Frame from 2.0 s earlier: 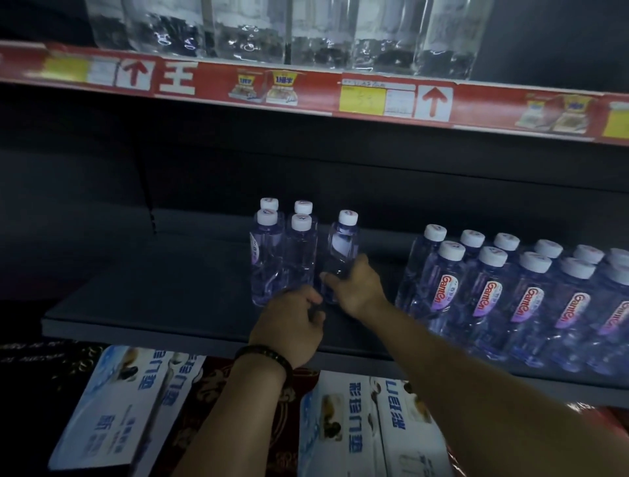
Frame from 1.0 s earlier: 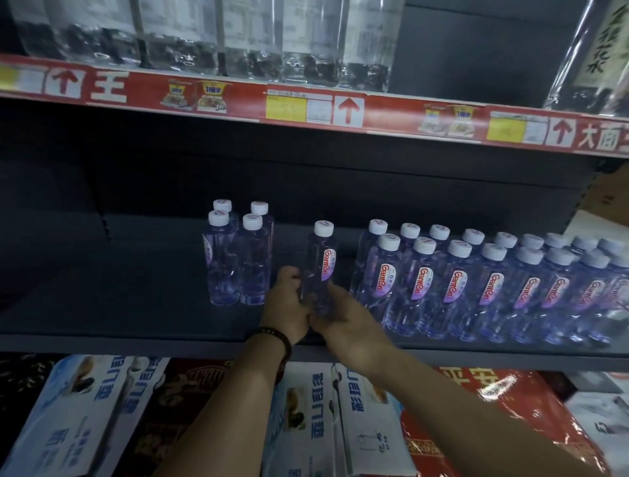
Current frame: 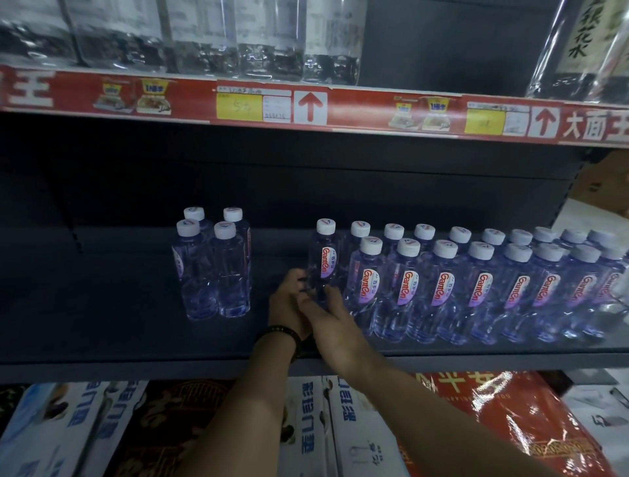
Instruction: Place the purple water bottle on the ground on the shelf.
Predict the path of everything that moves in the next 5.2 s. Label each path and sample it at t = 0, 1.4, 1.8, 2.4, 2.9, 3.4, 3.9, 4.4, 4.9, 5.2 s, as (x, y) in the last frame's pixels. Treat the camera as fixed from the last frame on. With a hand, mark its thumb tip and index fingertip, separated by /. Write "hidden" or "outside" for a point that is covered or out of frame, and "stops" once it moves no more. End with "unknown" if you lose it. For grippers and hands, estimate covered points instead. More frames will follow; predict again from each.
purple water bottle: (230, 269) (239, 277) (295, 282) (330, 287) stops
purple water bottle: (195, 269) (195, 269) (195, 269) (195, 269) (194, 272) (202, 274) (269, 271) (294, 259) (286, 256) (286, 256)
left hand: (308, 287)/(317, 281) (233, 321)/(239, 291) (292, 312)/(285, 287) (323, 315)/(318, 290) (199, 298)/(174, 281) (196, 294)/(205, 277) (263, 297)/(262, 278) (277, 274)/(282, 270) (239, 278)/(241, 269) (211, 307)/(217, 270)
right hand: (301, 294)/(307, 284) (230, 319)/(251, 293) (286, 339)/(305, 295) (309, 348)/(339, 303) (233, 328)/(223, 306) (206, 302)/(195, 289) (253, 305)/(271, 280) (279, 284)/(291, 271) (238, 289)/(236, 270) (223, 267)/(247, 255)

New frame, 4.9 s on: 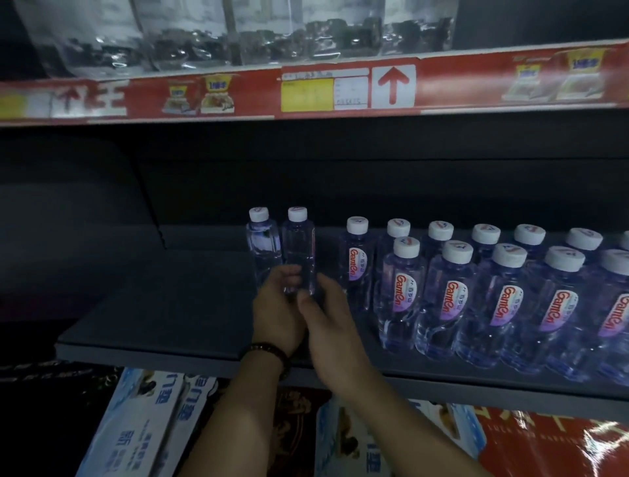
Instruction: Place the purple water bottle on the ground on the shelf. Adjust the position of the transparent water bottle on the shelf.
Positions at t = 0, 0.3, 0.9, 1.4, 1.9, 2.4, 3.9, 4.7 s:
purple water bottle: (299, 252) (298, 253) (296, 271) (350, 290) (361, 289) (363, 289) (363, 289) hidden
purple water bottle: (264, 251) (264, 251) (264, 251) (264, 251) (264, 251) (262, 252) (322, 287) hidden
left hand: (303, 282)/(304, 272) (275, 309)/(280, 272) (290, 297)/(292, 278) (352, 320)/(340, 301) (357, 325)/(349, 303) (276, 286)/(262, 266) (321, 319)/(326, 292) outside
right hand: (301, 295)/(299, 275) (287, 270)/(310, 257) (272, 287)/(293, 272) (319, 334)/(359, 300) (338, 341)/(346, 322) (271, 291)/(267, 276) (304, 332)/(330, 295) outside

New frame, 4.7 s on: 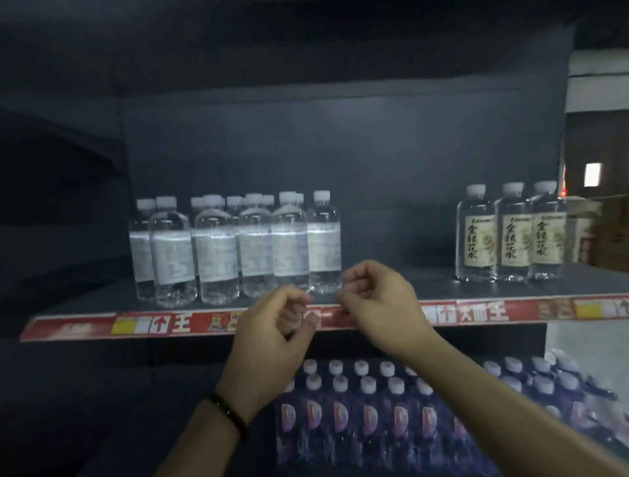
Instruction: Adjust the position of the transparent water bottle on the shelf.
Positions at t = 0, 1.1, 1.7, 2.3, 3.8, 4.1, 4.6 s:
clear water bottle with cream label: (323, 243) (355, 241) (477, 240) (574, 237) stops
clear water bottle with cream label: (290, 246) (290, 246) (290, 246) (290, 246) (290, 246) (290, 248) (333, 245)
left hand: (313, 319)/(312, 307) (358, 254)/(341, 240) (472, 253)/(467, 241) (566, 254)/(551, 240) (309, 263)/(314, 237) (277, 271)/(271, 242) (352, 265)/(326, 246)
right hand: (340, 292)/(343, 281) (355, 263)/(363, 248) (471, 264)/(480, 257) (561, 273)/(578, 248) (338, 259)/(342, 248) (304, 261)/(308, 244) (340, 257)/(355, 246)

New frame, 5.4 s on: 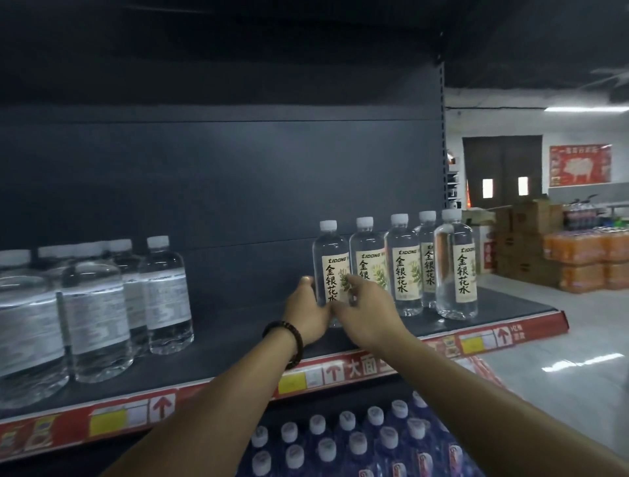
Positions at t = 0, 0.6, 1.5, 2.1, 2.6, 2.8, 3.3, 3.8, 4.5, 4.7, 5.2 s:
clear water bottle with cream label: (165, 295) (165, 295) (199, 292) (297, 288) (397, 278) (406, 274) (415, 272) (421, 269) stops
clear water bottle with cream label: (96, 313) (96, 313) (96, 313) (96, 313) (96, 313) (96, 313) (96, 313) (96, 313) (100, 304) (112, 306) (212, 294)
left hand: (339, 300)/(325, 284) (232, 308)/(236, 307) (170, 326)/(174, 304) (310, 318)/(286, 295) (421, 302)/(388, 282) (426, 298)/(394, 278) (427, 297)/(398, 274) (278, 336)/(273, 326) (92, 369)/(68, 318) (120, 375)/(92, 326) (227, 327)/(213, 309)
right hand: (333, 301)/(347, 272) (256, 308)/(258, 293) (170, 318)/(216, 296) (306, 297)/(311, 306) (412, 291)/(423, 268) (427, 294)/(436, 270) (439, 297)/(441, 279) (299, 306)/(298, 304) (93, 339)/(111, 322) (100, 337)/(123, 321) (218, 315)/(222, 298)

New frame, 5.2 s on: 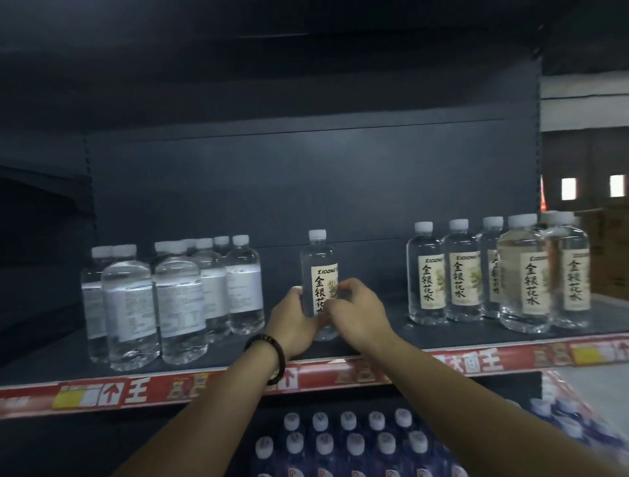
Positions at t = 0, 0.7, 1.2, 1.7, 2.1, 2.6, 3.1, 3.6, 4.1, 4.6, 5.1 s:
clear water bottle with cream label: (320, 285) (393, 275) (386, 280) stops
clear water bottle with cream label: (180, 303) (180, 303) (180, 303) (180, 301) (186, 303) (248, 295) (333, 283) (352, 280) (352, 287) stops
clear water bottle with cream label: (244, 285) (244, 285) (244, 285) (244, 285) (244, 285) (244, 285) (244, 285) (244, 285) (244, 285) (254, 285) (285, 285)
left hand: (340, 314)/(321, 298) (402, 306)/(387, 285) (257, 304)/(278, 293) (177, 341)/(165, 300) (196, 349)/(181, 312) (264, 332)/(242, 306) (344, 318)/(325, 292) (361, 314)/(341, 283) (267, 302)/(267, 296) (255, 306)/(243, 282) (292, 308)/(274, 276)
right hand: (331, 303)/(331, 289) (397, 304)/(402, 285) (313, 311)/(307, 295) (197, 322)/(201, 303) (199, 320)/(209, 303) (248, 317)/(264, 294) (349, 259)/(353, 254) (341, 229)/(347, 228) (263, 236)/(264, 230) (236, 240)/(244, 240) (277, 239)/(280, 239)

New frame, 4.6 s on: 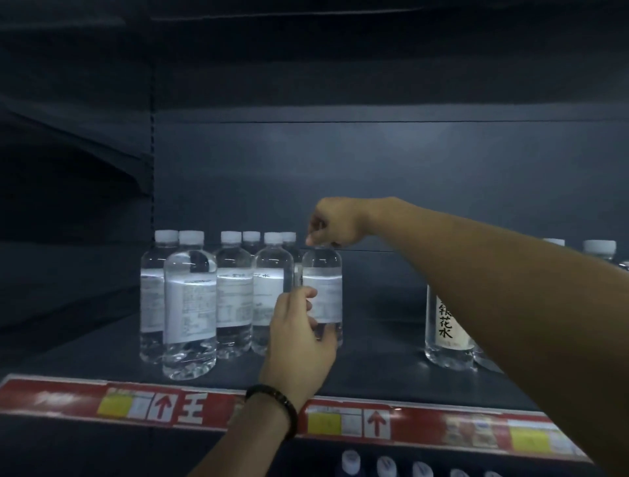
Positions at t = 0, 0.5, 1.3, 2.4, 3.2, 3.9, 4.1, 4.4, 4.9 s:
clear water bottle with cream label: (449, 317) (449, 317) (409, 304) (430, 304) stops
clear water bottle with cream label: (321, 293) (359, 297) (406, 304) stops
clear water bottle with cream label: (272, 293) (272, 293) (272, 293) (310, 299) (509, 329) outside outside outside outside
left hand: (329, 320)/(317, 290) (371, 328)/(347, 286) (399, 330)/(371, 289) (345, 324)/(299, 284) (534, 370)/(482, 312) outside/(597, 324) outside/(608, 334) outside/(613, 331) (378, 336)/(346, 366)
right hand: (309, 238)/(316, 240) (357, 242)/(359, 243) (384, 242)/(389, 237) (288, 244)/(311, 244) (487, 250)/(488, 249) outside/(625, 237) outside outside (388, 255)/(402, 261)

